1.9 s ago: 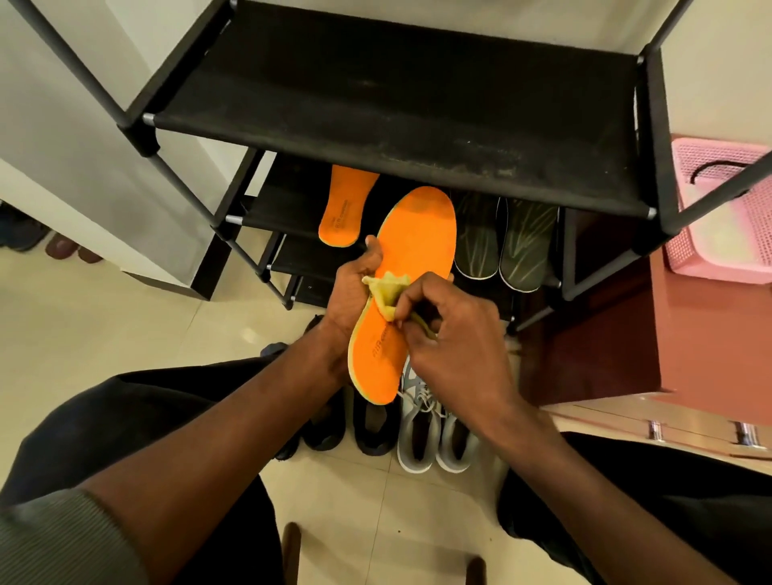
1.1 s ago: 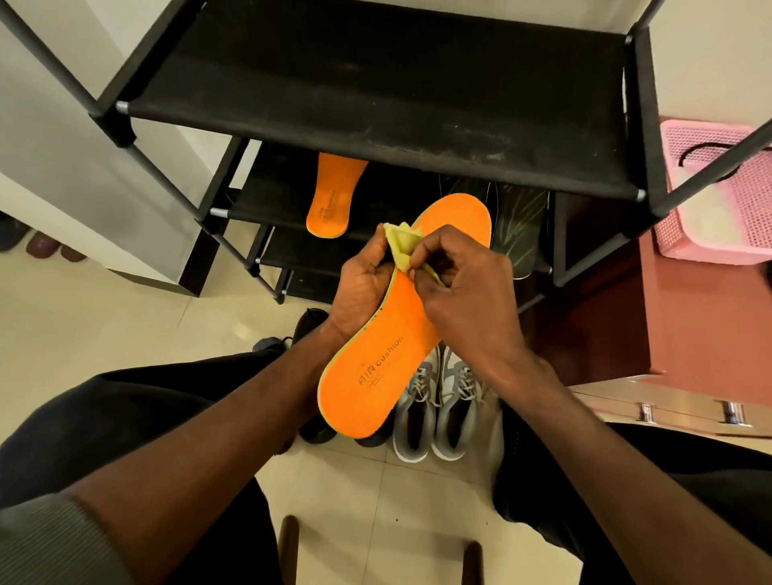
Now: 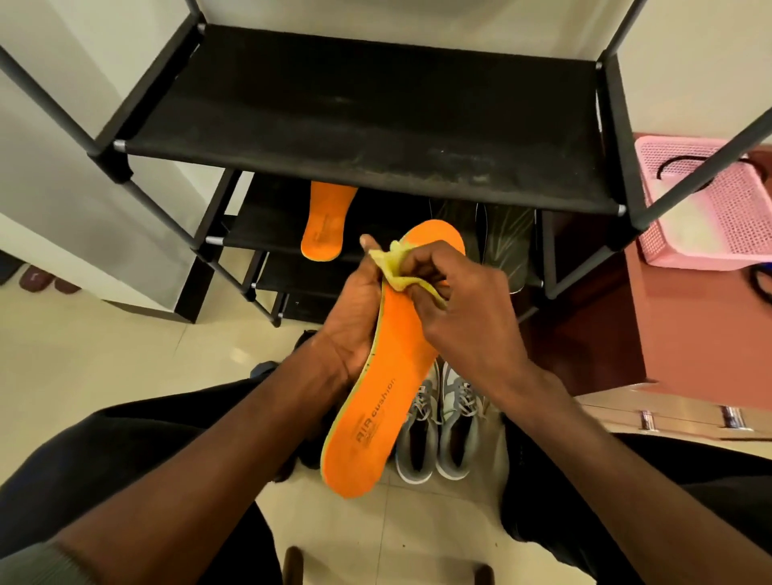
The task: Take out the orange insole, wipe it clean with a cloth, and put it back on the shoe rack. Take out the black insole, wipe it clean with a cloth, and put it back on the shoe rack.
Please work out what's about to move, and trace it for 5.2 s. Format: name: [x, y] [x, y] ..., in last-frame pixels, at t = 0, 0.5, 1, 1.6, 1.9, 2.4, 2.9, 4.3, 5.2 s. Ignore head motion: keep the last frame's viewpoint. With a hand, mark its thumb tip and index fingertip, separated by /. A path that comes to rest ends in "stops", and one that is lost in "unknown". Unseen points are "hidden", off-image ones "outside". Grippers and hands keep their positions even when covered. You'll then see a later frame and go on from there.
orange insole: hidden hidden [395, 351] [386, 324] [372, 319] [378, 311] [393, 275] [381, 201] [381, 205]
black insole: [456, 215] [456, 215] [456, 215] [456, 215] [456, 215] [456, 215] [456, 215] [456, 215] [485, 231]
yellow cloth: [398, 267] [429, 251] [436, 222] [398, 280] [384, 299] [435, 313] [426, 306] [439, 277] [510, 253]
right hand: [413, 287]/[407, 263] [441, 272]/[437, 253] [452, 244]/[451, 226] [422, 300]/[410, 286] [392, 317]/[397, 287] [420, 290]/[419, 293] [407, 272]/[421, 277] [438, 273]/[426, 262] [515, 251]/[516, 229]

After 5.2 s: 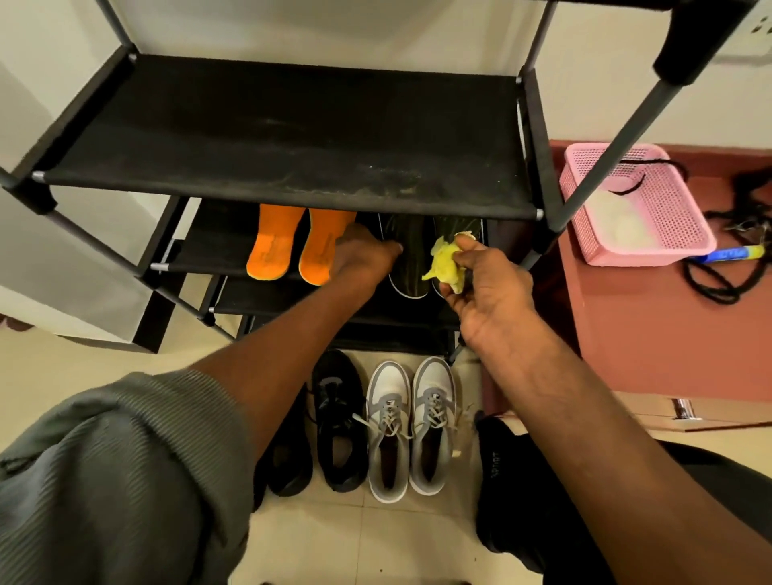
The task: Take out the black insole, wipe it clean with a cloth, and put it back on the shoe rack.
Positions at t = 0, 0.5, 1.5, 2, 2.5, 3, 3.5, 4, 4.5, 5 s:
black insole: [408, 241] [328, 292] [272, 343] [284, 366] [298, 374] [286, 369] [269, 383] [292, 385] [312, 382] [283, 377]
yellow cloth: [448, 262] [420, 288] [396, 273] [394, 247] [398, 250] [393, 247] [361, 283] [359, 292] [394, 258] [365, 271]
left hand: [403, 242]/[373, 239] [351, 311]/[339, 324] [306, 253]/[340, 265] [347, 257]/[394, 276] [363, 259]/[407, 279] [361, 253]/[398, 267] [352, 258]/[386, 278] [357, 267]/[394, 285] [363, 266]/[404, 288] [353, 263]/[383, 279]
right hand: [453, 260]/[451, 238] [401, 250]/[403, 266] [389, 260]/[399, 239] [386, 254]/[392, 234] [395, 255]/[396, 246] [388, 250]/[390, 235] [362, 277]/[356, 267] [360, 283]/[353, 275] [398, 253]/[392, 244] [364, 275]/[363, 269]

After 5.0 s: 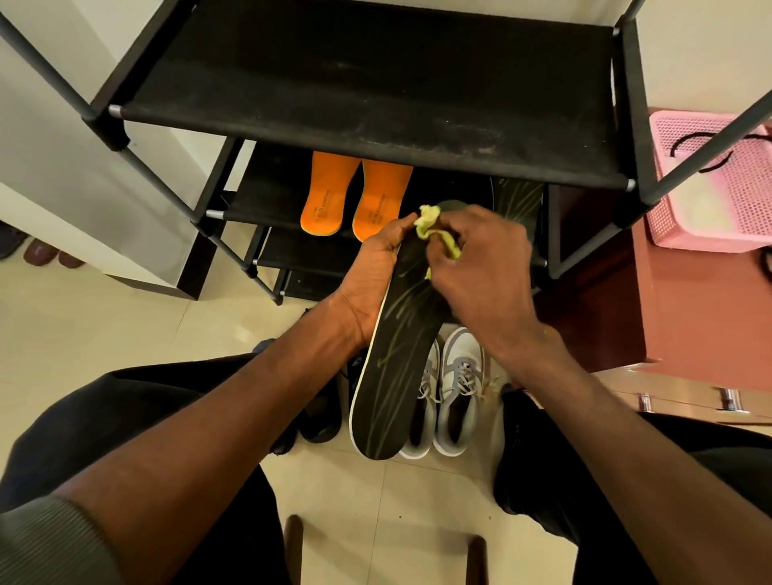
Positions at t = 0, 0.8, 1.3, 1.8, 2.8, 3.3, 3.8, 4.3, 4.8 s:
black insole: [407, 326] [405, 327] [401, 325] [394, 324] [394, 319] [394, 318] [386, 319] [392, 318] [387, 324]
yellow cloth: [434, 233] [446, 227] [450, 222] [455, 222] [442, 233] [441, 235] [410, 254] [416, 245] [428, 221]
left hand: [424, 224]/[459, 242] [426, 223]/[468, 240] [426, 217]/[471, 236] [427, 225]/[470, 246] [417, 221]/[453, 241] [416, 219]/[450, 238] [407, 219]/[441, 237] [405, 224]/[438, 238] [406, 231]/[440, 240]
right hand: [434, 237]/[431, 230] [448, 231]/[443, 217] [453, 227]/[448, 217] [457, 227]/[451, 220] [448, 241]/[440, 232] [442, 242]/[437, 236] [414, 258]/[406, 247] [421, 251]/[413, 240] [432, 222]/[426, 213]

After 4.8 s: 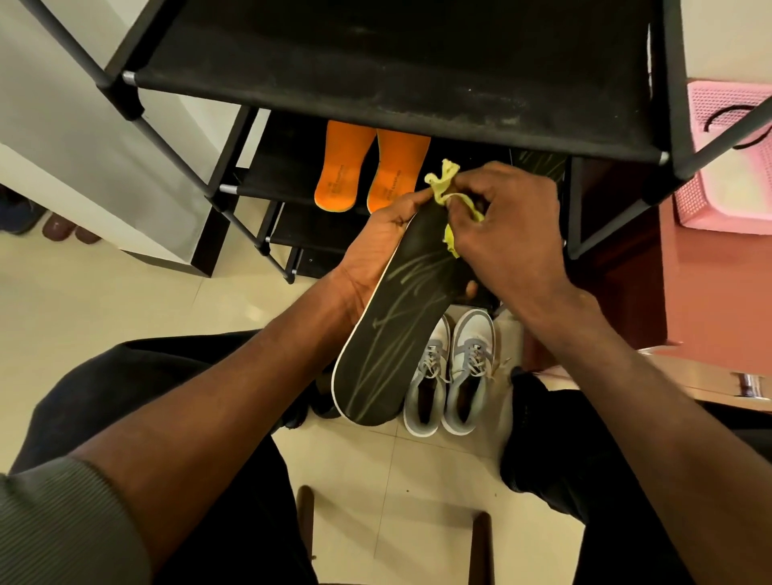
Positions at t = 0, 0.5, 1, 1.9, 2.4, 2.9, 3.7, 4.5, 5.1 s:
black insole: [403, 299] [410, 294] [413, 287] [427, 289] [432, 286] [428, 292] [400, 292] [406, 290] [401, 280]
yellow cloth: [448, 194] [487, 183] [478, 183] [446, 200] [463, 199] [493, 182] [409, 223] [465, 186] [410, 222]
left hand: [425, 205]/[459, 214] [427, 197]/[460, 203] [437, 184]/[477, 199] [410, 181]/[458, 199] [413, 180]/[462, 196] [426, 184]/[477, 204] [405, 190]/[436, 209] [428, 184]/[465, 207] [402, 172]/[439, 191]
right hand: [452, 195]/[446, 187] [490, 185]/[481, 174] [483, 187]/[478, 175] [443, 211]/[437, 197] [465, 213]/[456, 202] [501, 180]/[492, 169] [404, 240]/[398, 229] [469, 201]/[462, 189] [415, 247]/[408, 236]

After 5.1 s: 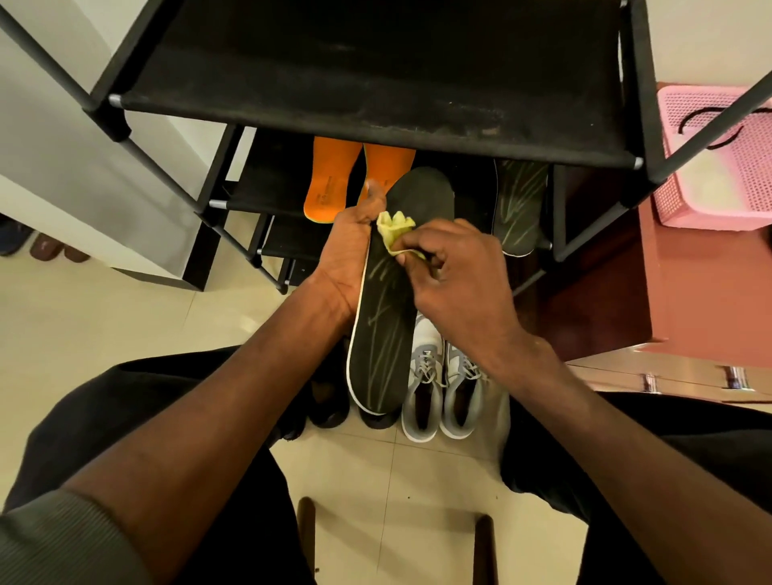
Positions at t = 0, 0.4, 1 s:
yellow cloth: [397, 233] [384, 240] [383, 249]
left hand: [387, 185]/[423, 202] [382, 201]/[416, 216] [392, 227]/[391, 226]
right hand: [403, 257]/[395, 246] [387, 260]/[379, 249] [390, 260]/[385, 247]

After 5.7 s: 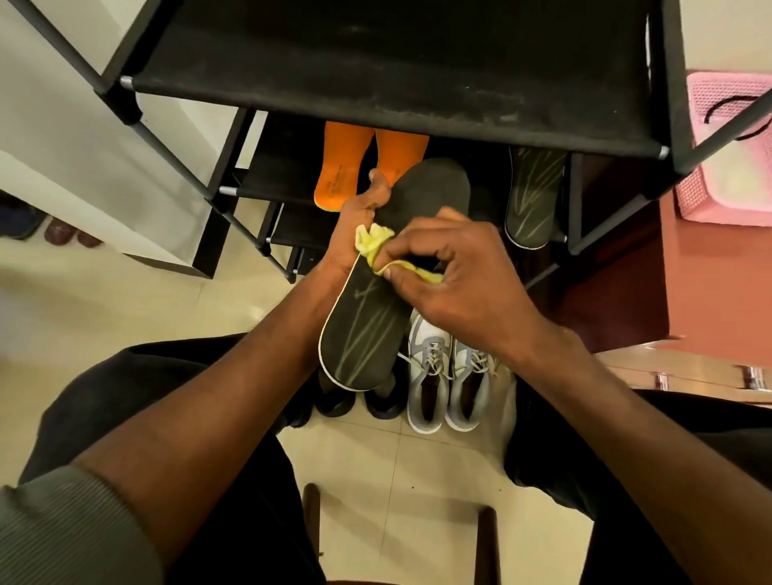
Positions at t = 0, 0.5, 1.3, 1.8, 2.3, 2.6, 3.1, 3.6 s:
black insole: hidden hidden [397, 270] [418, 279] [415, 272] [425, 277] [411, 266] [393, 270]
yellow cloth: [380, 250] [383, 254] [485, 199] [461, 208] [478, 209] [474, 195] [453, 201] [384, 243]
right hand: [386, 270]/[376, 266] [394, 264]/[385, 256] [485, 190]/[482, 177] [461, 210]/[457, 202] [481, 205]/[475, 197] [479, 208]/[471, 188] [485, 231]/[462, 206] [412, 260]/[391, 247]

